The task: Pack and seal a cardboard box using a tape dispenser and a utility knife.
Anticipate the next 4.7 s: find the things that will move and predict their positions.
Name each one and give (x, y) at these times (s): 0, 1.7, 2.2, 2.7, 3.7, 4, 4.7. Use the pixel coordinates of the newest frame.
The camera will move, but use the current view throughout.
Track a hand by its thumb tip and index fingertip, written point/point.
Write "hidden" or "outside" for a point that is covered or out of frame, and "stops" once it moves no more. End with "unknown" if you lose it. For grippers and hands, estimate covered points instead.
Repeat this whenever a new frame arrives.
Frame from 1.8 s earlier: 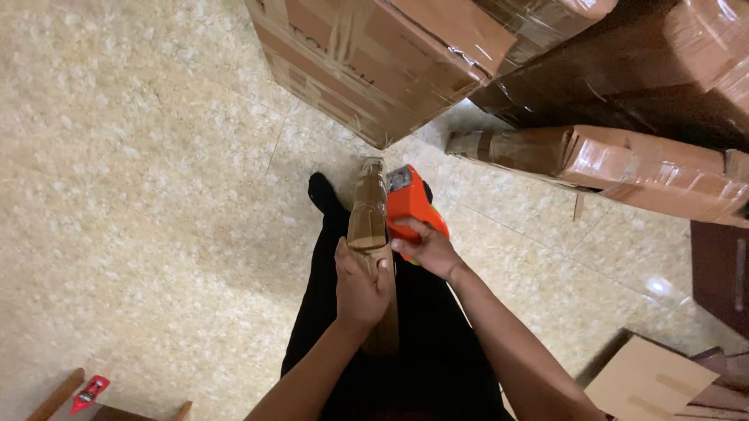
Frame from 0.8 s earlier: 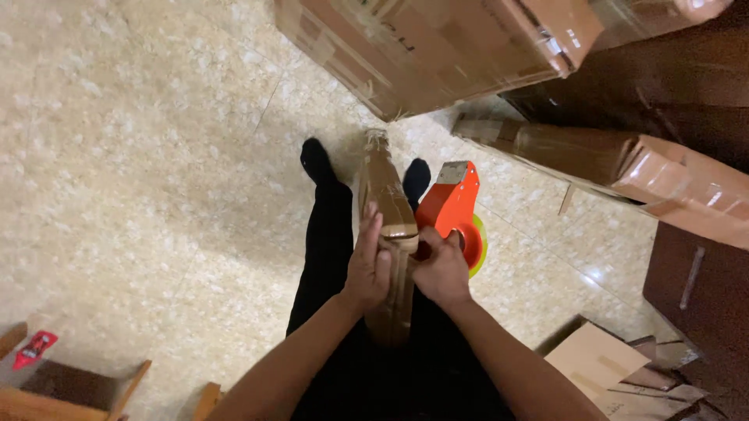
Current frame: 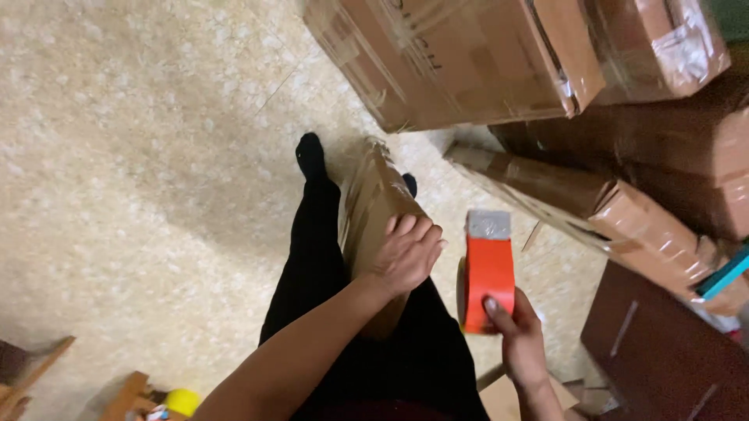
flat taped cardboard box: (374, 222) (391, 246) (385, 234) (398, 208) (409, 205) stops
orange tape dispenser: (488, 271) hidden hidden (477, 349) (483, 260) (481, 266) (461, 239)
left hand: (445, 245)/(438, 237) (363, 206)/(356, 203) (413, 277)/(437, 255) (431, 278)/(417, 251) (435, 260)/(428, 253) (442, 256)/(435, 246) (429, 256)/(427, 247)

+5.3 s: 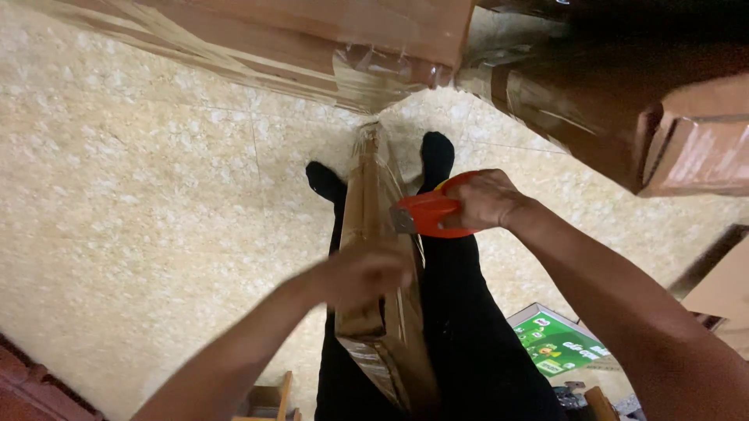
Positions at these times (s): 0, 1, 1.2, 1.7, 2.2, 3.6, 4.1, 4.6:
flat taped cardboard box: (378, 251) (399, 285) (399, 285) (399, 285) (439, 232) (464, 323) (509, 321) (442, 274)
orange tape dispenser: (435, 213) outside outside outside outside (554, 295) (497, 253) (467, 253)
left hand: (407, 281)/(398, 285) outside outside (321, 310)/(323, 313) (392, 245)/(384, 241) (453, 385)/(450, 375) (458, 385)/(452, 370) (460, 317)/(446, 314)
right hand: (440, 229)/(445, 196) outside outside outside outside (577, 317)/(566, 283) (516, 267)/(510, 241) (470, 267)/(479, 246)

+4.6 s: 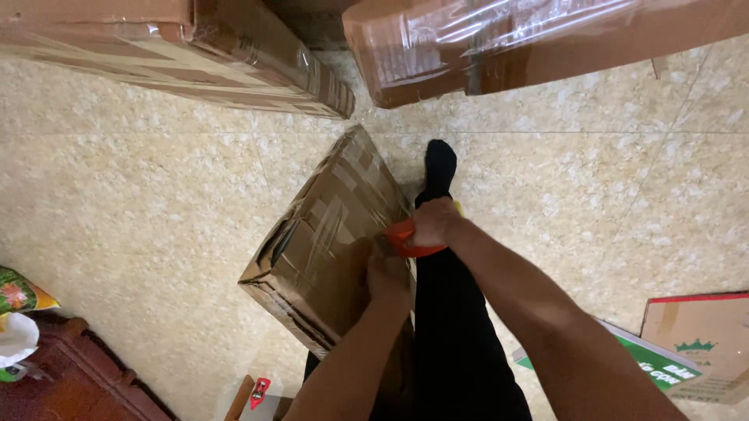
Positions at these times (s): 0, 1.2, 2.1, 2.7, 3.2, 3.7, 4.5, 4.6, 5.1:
flat taped cardboard box: (337, 243) (309, 272) (274, 391) (296, 375) (310, 353) (319, 338) (315, 341) (314, 336) (330, 309)
orange tape dispenser: (407, 236) (423, 227) (427, 367) (396, 378) (414, 374) (419, 373) (427, 369) (446, 381) outside
left hand: (401, 299)/(392, 298) (390, 276)/(377, 258) outside/(299, 392) outside/(299, 384) (338, 408)/(321, 371) (365, 414)/(337, 391) (410, 417)/(403, 406) (410, 410)/(402, 404) (413, 415)/(407, 408)
right hand: (407, 249)/(423, 231) (383, 239)/(391, 214) (416, 406)/(418, 374) outside/(382, 379) outside/(403, 376) (399, 414)/(403, 379) (420, 418)/(425, 390) (444, 417)/(441, 385) outside

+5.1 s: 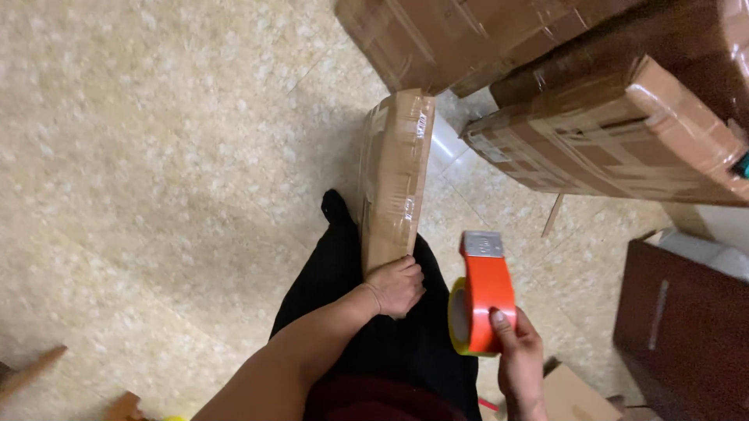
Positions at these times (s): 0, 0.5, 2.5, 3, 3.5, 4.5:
flat taped cardboard box: (393, 189) (359, 177) (411, 180) (405, 180) (395, 173) (397, 162)
orange tape dispenser: (483, 295) (444, 306) hidden (459, 297) (457, 299) (446, 237)
left hand: (419, 298)/(411, 294) (351, 238)/(373, 244) (369, 221)/(369, 220) (357, 195)/(347, 191) (437, 251)/(417, 241) (417, 240)/(415, 234)
right hand: (498, 313)/(492, 301) (472, 328)/(470, 291) unknown

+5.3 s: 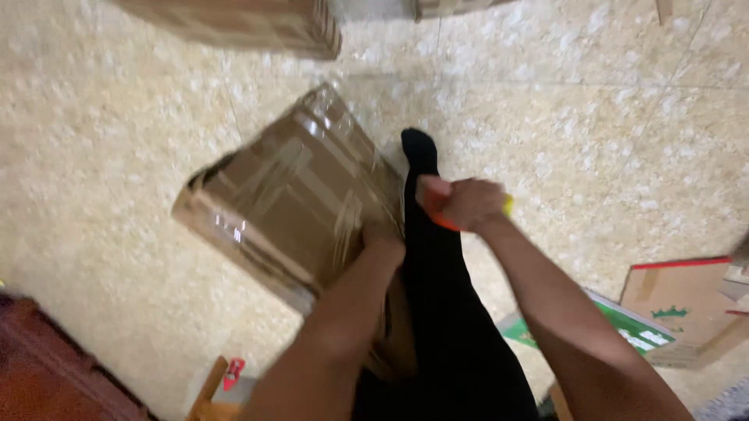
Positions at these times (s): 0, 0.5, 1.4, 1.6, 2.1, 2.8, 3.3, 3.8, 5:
flat taped cardboard box: (304, 205) (315, 234) (315, 234) (321, 233) (161, 418) outside (187, 402) (265, 262) (288, 209)
orange tape dispenser: (445, 202) outside outside (478, 408) outside outside (438, 363) (438, 281) (422, 249)
left hand: (403, 227)/(395, 225) (351, 403)/(372, 370) (326, 256)/(322, 256) (362, 233)/(363, 229) (280, 340)/(287, 312) (374, 384)/(364, 367) (363, 382)/(353, 367) (355, 387)/(351, 375) (371, 308)/(373, 281)
right hand: (433, 204)/(458, 201) outside outside outside/(519, 416) outside outside (458, 397)/(458, 349) (460, 304)/(450, 274) (413, 255)/(427, 245)

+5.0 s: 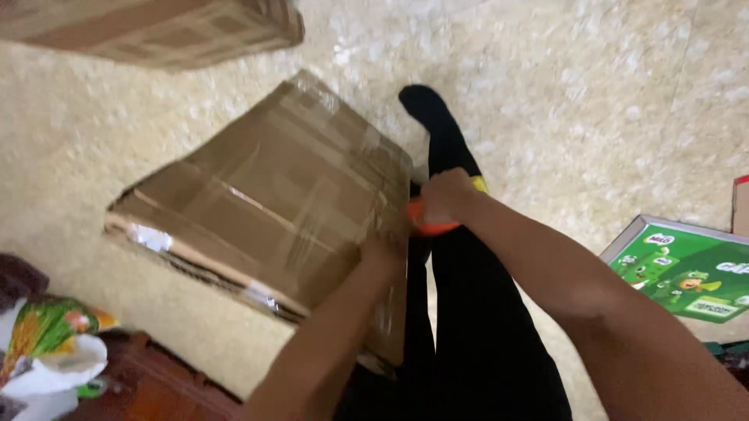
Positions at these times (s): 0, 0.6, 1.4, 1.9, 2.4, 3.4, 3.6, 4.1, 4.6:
flat taped cardboard box: (287, 205) (297, 251) (284, 243) (314, 231) (325, 231) (306, 198) stops
orange tape dispenser: (433, 213) (525, 258) (538, 392) (724, 406) outside outside outside (262, 346) (262, 326)
left hand: (402, 290)/(401, 262) (365, 369)/(384, 302) (389, 369)/(414, 345) (451, 326)/(439, 295) (391, 354)/(397, 301) (132, 348)/(130, 352) (81, 306)/(89, 303) (199, 195)/(202, 194) (255, 170)/(258, 162)
right hand: (423, 221)/(439, 208) (527, 273)/(555, 261) outside/(582, 391) outside outside outside outside (256, 389)/(273, 340) (258, 370)/(270, 314)

